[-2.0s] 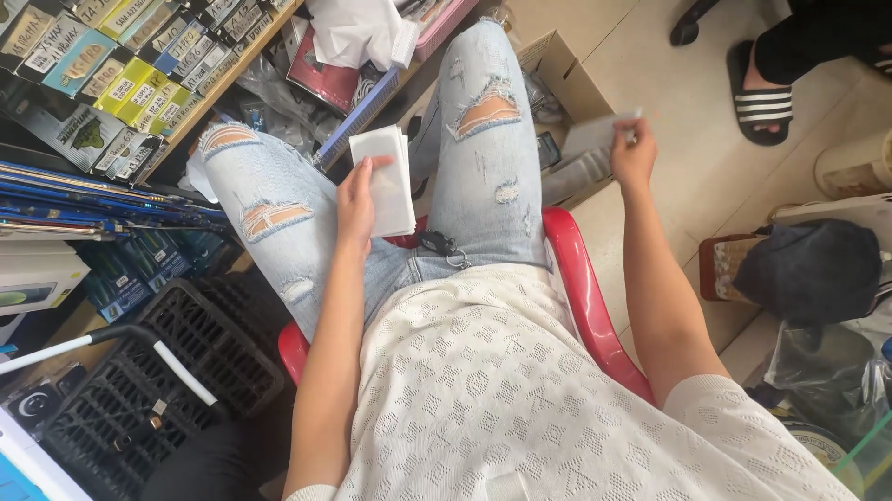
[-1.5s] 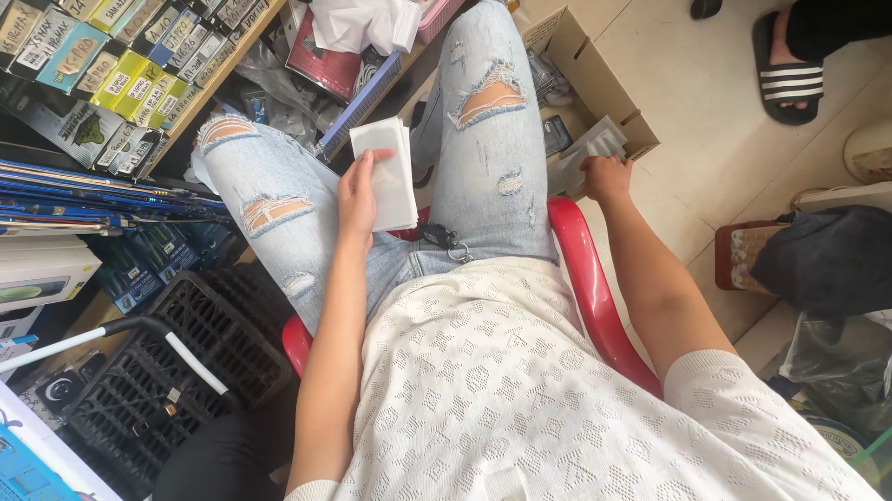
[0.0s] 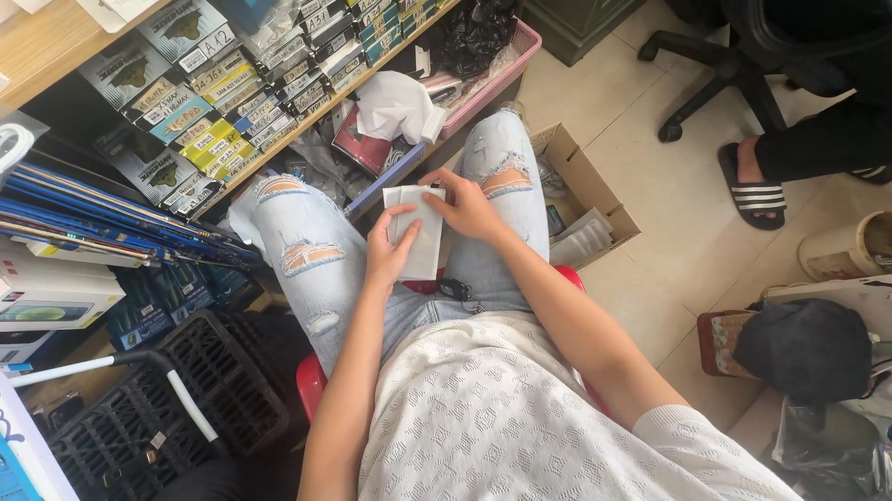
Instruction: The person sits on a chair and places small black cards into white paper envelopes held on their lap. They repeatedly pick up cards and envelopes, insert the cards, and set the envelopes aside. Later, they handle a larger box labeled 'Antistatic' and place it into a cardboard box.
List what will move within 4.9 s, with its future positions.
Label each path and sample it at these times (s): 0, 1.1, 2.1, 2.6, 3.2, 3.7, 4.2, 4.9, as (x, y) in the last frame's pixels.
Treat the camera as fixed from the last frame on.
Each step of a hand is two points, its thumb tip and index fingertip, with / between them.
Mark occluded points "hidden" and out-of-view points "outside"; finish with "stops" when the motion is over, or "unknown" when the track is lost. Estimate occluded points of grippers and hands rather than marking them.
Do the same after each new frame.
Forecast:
black card with gold logo: hidden hidden (455, 152) (429, 178) stops
left hand: (420, 220)/(415, 208) (422, 218)/(429, 226) (406, 212)/(418, 225) (402, 215)/(415, 214) (400, 214)/(413, 220) (405, 215)/(415, 223) (404, 217)/(418, 218) (402, 216)/(415, 212)
right hand: (425, 196)/(421, 182) (446, 154)/(445, 165) (466, 148)/(471, 163) (433, 176)/(454, 128) (418, 212)/(399, 190) (416, 227)/(397, 200) (434, 174)/(443, 131) (434, 177)/(441, 135)

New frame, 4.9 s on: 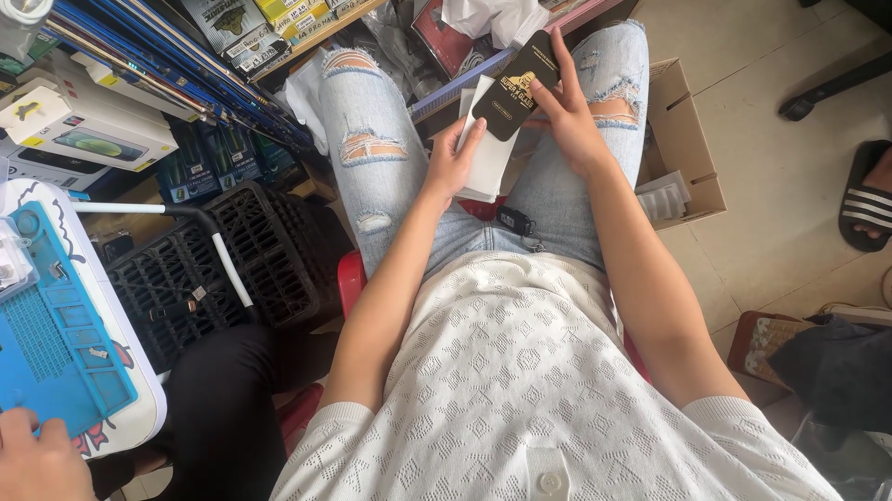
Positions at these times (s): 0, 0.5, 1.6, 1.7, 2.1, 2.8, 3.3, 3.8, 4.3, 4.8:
black card with gold logo: (519, 85) (504, 71) (498, 67) (502, 67) (518, 87) (524, 90) (525, 87) (522, 88) (519, 86) (501, 68)
left hand: (482, 121)/(496, 122) (477, 113)/(490, 128) (465, 110)/(477, 118) (474, 110)/(483, 123) (488, 114)/(495, 131) (487, 124)/(500, 128) (483, 124)/(495, 120) (484, 122)/(496, 125) (488, 114)/(495, 132) (472, 110)/(485, 123)
right hand: (533, 81)/(555, 29) (489, 140)/(473, 118) (498, 137)/(479, 130) (498, 129)/(483, 123) (535, 81)/(555, 32) (539, 78)/(560, 29) (498, 133)/(474, 113) (516, 101)/(514, 55) (534, 83)/(556, 30) (494, 134)/(479, 125)

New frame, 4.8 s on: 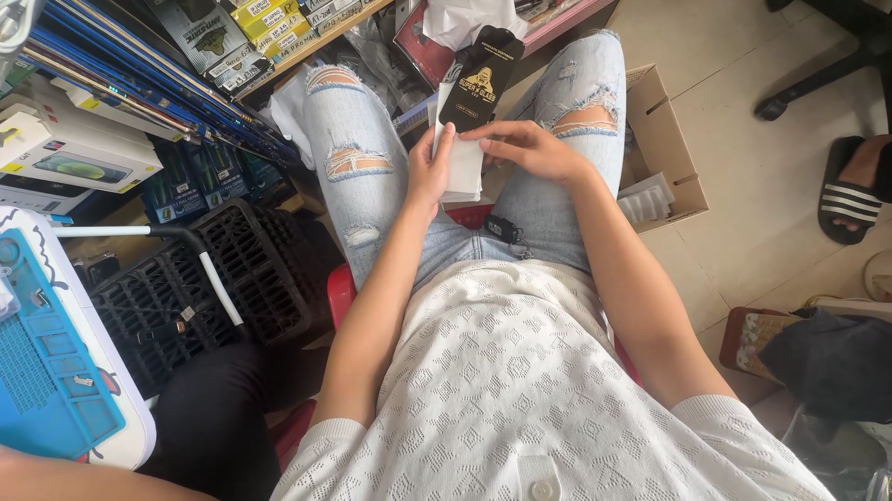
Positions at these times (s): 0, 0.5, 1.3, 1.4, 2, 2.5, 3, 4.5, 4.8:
white paper envelope: (464, 146) (467, 151) (471, 152) (473, 152) (474, 166) (478, 166) (478, 167) (472, 165) (484, 150)
black card with gold logo: (481, 81) (488, 91) (499, 92) (501, 93) (503, 104) (528, 69) (522, 77) hidden hidden
left hand: (454, 122)/(467, 134) (459, 130)/(471, 133) (461, 132)/(474, 133) (464, 133)/(476, 133) (462, 129)/(464, 155) (471, 132)/(481, 135) (470, 133)/(480, 147) stops
right hand: (477, 145)/(461, 136) (505, 103)/(507, 57) (526, 83)/(565, 40) (517, 91)/(511, 78) (509, 96)/(505, 90) (539, 75)/(542, 77) (533, 80)/(529, 73) (491, 122)/(482, 120) (503, 111)/(495, 94)

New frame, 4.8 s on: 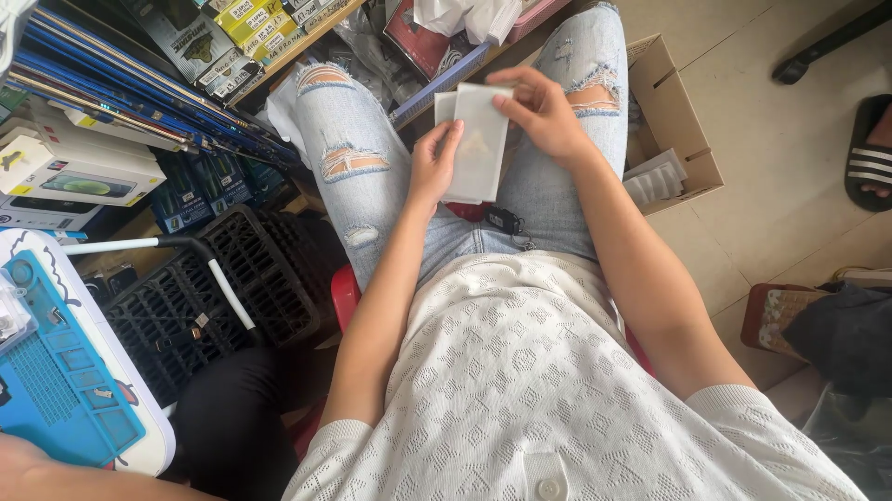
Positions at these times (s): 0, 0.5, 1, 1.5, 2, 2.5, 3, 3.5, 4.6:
stack of white envelopes: (457, 145) (464, 159) (473, 154) (474, 156) (473, 156) (461, 146) (459, 152) (451, 167) (453, 164)
white paper envelope: (478, 142) (513, 92) (719, 91) (654, 176) (651, 176) (650, 190) stops
white paper envelope: hidden (464, 159) (470, 153) (471, 155) (471, 154) (461, 146) (470, 150) (468, 135) (470, 136)
left hand: (458, 122)/(471, 138) (447, 122)/(473, 132) (461, 128)/(486, 141) (467, 132)/(488, 138) (466, 132)/(486, 138) (459, 131)/(466, 120) (464, 140)/(468, 128) (446, 132)/(458, 127) (448, 132)/(451, 157)
right hand: (496, 99)/(488, 82) (544, 57)/(542, 57) (768, 94)/(762, 91) (636, 193)/(642, 189) (630, 205)/(639, 184) (539, 57)/(537, 45) (482, 115)/(481, 93) (500, 97)/(492, 85) (507, 81)/(502, 92)

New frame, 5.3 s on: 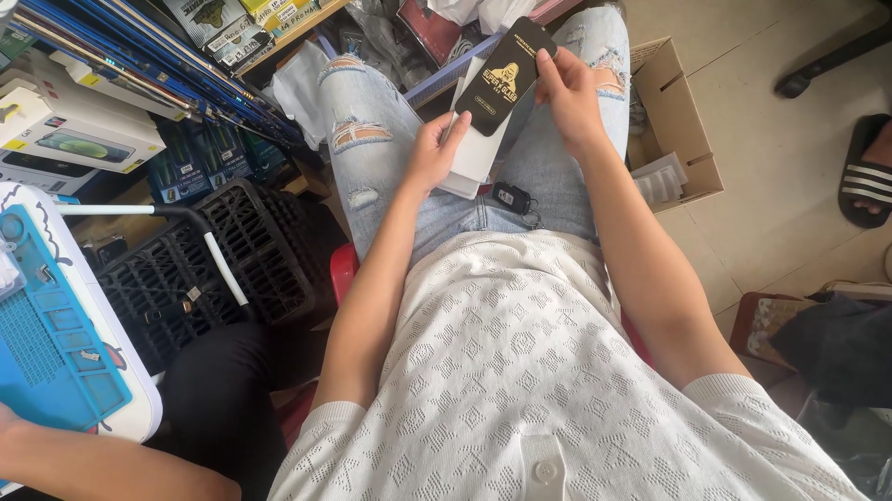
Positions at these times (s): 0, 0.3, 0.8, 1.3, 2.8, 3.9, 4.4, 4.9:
stack of white envelopes: (471, 146) (466, 141) (467, 143) (466, 142) (459, 136) (456, 135) (460, 141) (461, 145)
black card with gold logo: (505, 77) (496, 72) (496, 74) (501, 75) (485, 67) (481, 66) (496, 78) (501, 82)
left hand: (467, 115)/(456, 144) (461, 109)/(462, 131) (460, 111)/(472, 123) (466, 109)/(473, 135) (451, 107)/(460, 119) (449, 106)/(457, 122) (460, 113)/(453, 139) (464, 116)/(467, 139)
right hand: (541, 53)/(526, 66) (506, 85)/(496, 47) (519, 66)/(522, 23) (469, 131)/(451, 99) (476, 126)/(452, 102) (494, 101)/(480, 73) (479, 139)/(461, 88) (503, 75)/(528, 18)

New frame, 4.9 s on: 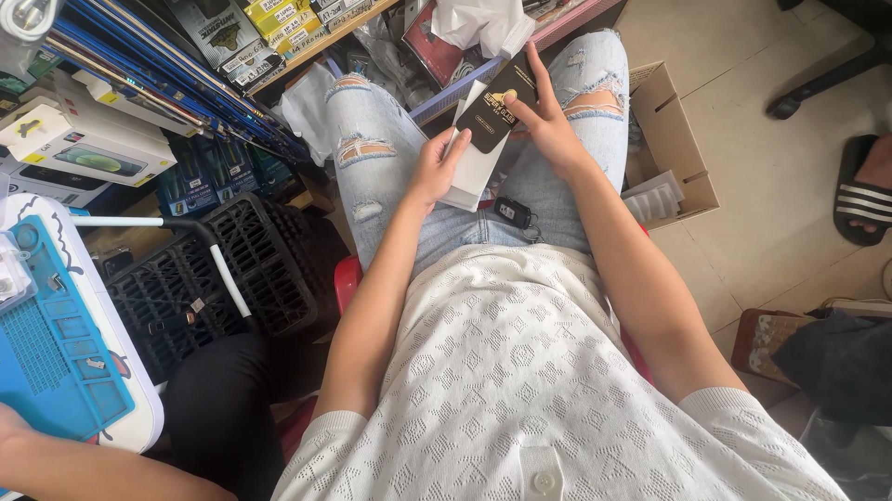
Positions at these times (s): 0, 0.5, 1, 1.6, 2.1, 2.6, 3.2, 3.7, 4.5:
white paper envelope: (474, 147) (475, 149) (477, 149) (472, 167) (473, 165) (473, 166) (473, 162) (700, 77) (651, 198)
black card with gold logo: (503, 100) (502, 100) (503, 98) (501, 114) (520, 80) (500, 107) hidden hidden hidden
left hand: (467, 132)/(470, 154) (465, 131)/(458, 155) (469, 133)/(478, 145) (461, 127)/(474, 126) (468, 131)/(480, 134) (470, 133)/(476, 127) (462, 126)/(477, 133) (457, 125)/(480, 133) (463, 125)/(486, 133)
right hand: (505, 94)/(528, 41) (486, 137)/(473, 96) (519, 93)/(513, 82) (512, 101)/(510, 100) (537, 76)/(535, 77) (509, 101)/(523, 59) (490, 128)/(482, 120) (755, 75)/(761, 76) (625, 224)/(617, 220)

